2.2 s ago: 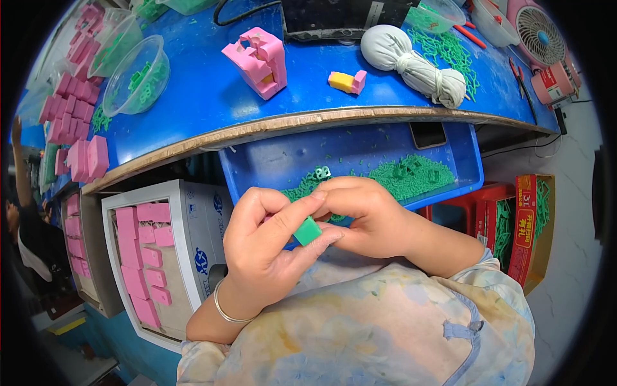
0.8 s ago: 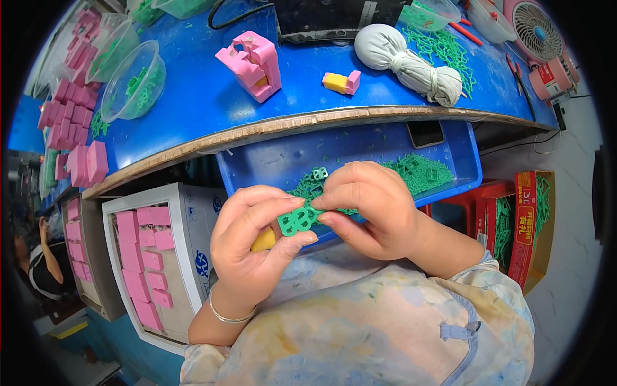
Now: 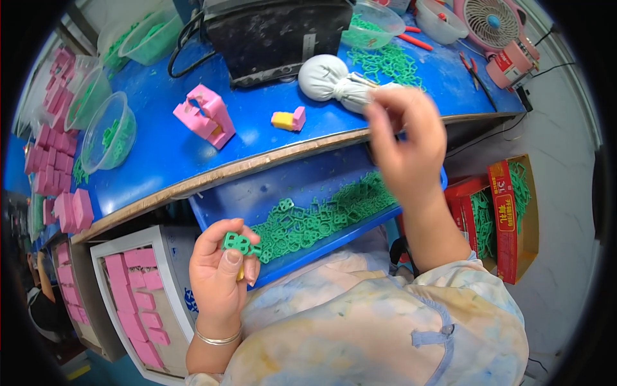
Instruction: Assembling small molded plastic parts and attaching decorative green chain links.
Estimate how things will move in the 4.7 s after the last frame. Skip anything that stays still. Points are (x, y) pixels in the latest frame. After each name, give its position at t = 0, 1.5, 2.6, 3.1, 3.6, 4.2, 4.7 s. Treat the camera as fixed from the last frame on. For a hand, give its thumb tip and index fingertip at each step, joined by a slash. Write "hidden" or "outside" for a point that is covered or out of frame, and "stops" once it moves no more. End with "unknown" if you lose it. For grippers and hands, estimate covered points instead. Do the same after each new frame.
green openwork molded piece: (241, 245) (262, 246) (272, 262) (274, 265) (277, 266) stops
small yellow mold insert: (240, 274) (257, 270) (264, 286) (265, 287) (267, 287) stops
wooden-handled craft knife: (362, 80) (397, 81) (359, 275) (353, 283) (354, 265) (357, 287) (359, 295)
left hand: (233, 251)/(235, 220) (248, 249)/(267, 218) (247, 261)/(275, 235) (250, 261)/(275, 240) (252, 264)/(279, 242) (257, 262)/(283, 241) (264, 264)/(282, 239)
right hand: (369, 112)/(375, 102) (402, 112)/(391, 104) (313, 274)/(308, 262) (304, 275)/(299, 267) (306, 272)/(304, 264) (307, 280)/(300, 275) (308, 288)/(294, 276)

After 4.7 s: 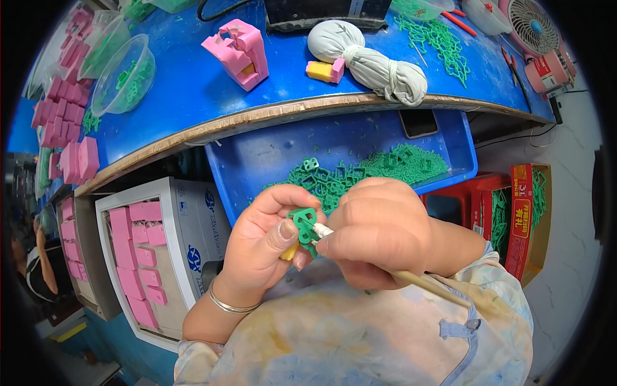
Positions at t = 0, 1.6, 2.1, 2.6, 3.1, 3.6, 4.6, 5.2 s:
green openwork molded piece: (305, 227) (308, 228) (308, 230) (306, 232) (302, 229) (302, 232) (303, 230) (291, 225)
wooden-handled craft knife: (395, 271) (416, 226) (355, 221) (378, 191) (401, 241) (396, 240) (418, 234) (419, 234)
left hand: (286, 224)/(308, 198) (283, 217)/(317, 204) (283, 211)/(316, 204) (284, 211)/(318, 211) (278, 205)/(315, 210) (281, 207)/(315, 212) (285, 203)/(319, 209) (271, 196)/(313, 202)
right hand: (331, 258)/(322, 241) (351, 239)/(346, 227) (316, 232)/(310, 203) (340, 194)/(332, 177) (347, 232)/(348, 229) (344, 234)/(345, 231) (354, 242)/(363, 229) (380, 261)/(367, 255)

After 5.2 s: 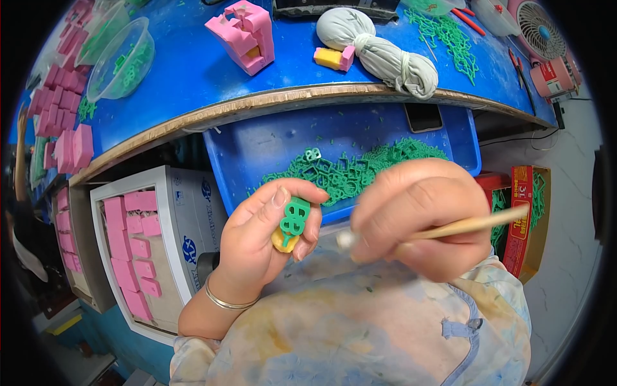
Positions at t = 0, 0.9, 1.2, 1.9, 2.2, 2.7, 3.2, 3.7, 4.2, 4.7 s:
green openwork molded piece: (294, 218) (298, 222) (298, 224) (302, 225) (303, 226) (304, 228) (311, 227) (307, 225) (290, 203) (284, 196)
small yellow mold insert: (282, 241) (284, 244) (284, 245) (286, 246) (288, 247) (288, 248) (300, 247) (292, 246) (279, 229) (268, 218)
wooden-handled craft knife: (434, 233) (398, 258) (397, 255) (412, 242) (411, 244) (407, 244) (406, 271) (416, 264) (519, 213) (508, 81)
left hand: (273, 187)/(318, 194) (273, 194)/(317, 200) (273, 193)/(315, 202) (284, 200)/(322, 207) (283, 199)/(322, 207) (286, 201)/(325, 207) (300, 202)/(325, 200) (293, 194)/(325, 201) (278, 184)/(306, 173) (272, 183)/(283, 174)
right hand: (393, 260)/(379, 254) (352, 244)/(353, 242) (351, 240)/(352, 239) (354, 246)/(351, 235) (345, 240)/(351, 232) (340, 237)/(350, 230) (347, 243)/(339, 243) (363, 261)/(355, 251) (450, 256)/(435, 256) (497, 71)/(498, 61)

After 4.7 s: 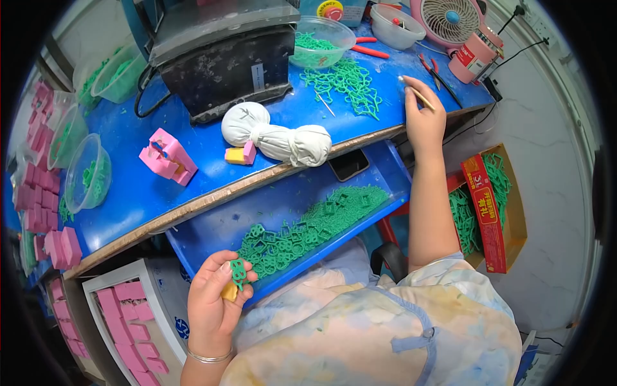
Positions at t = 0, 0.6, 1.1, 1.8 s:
green openwork molded piece: (237, 271) (217, 252) (155, 228) hidden
small yellow mold insert: (229, 290) (209, 281) (151, 271) (190, 247)
wooden-handled craft knife: (417, 95) (391, 98) stops
left hand: (225, 263)/(232, 254) (198, 250)/(208, 235) (131, 240)/(135, 217) (185, 253)/(174, 229)
right hand: (406, 90)/(405, 79) (415, 99)/(414, 91) (245, 254)/(252, 246) (217, 236)/(207, 217)

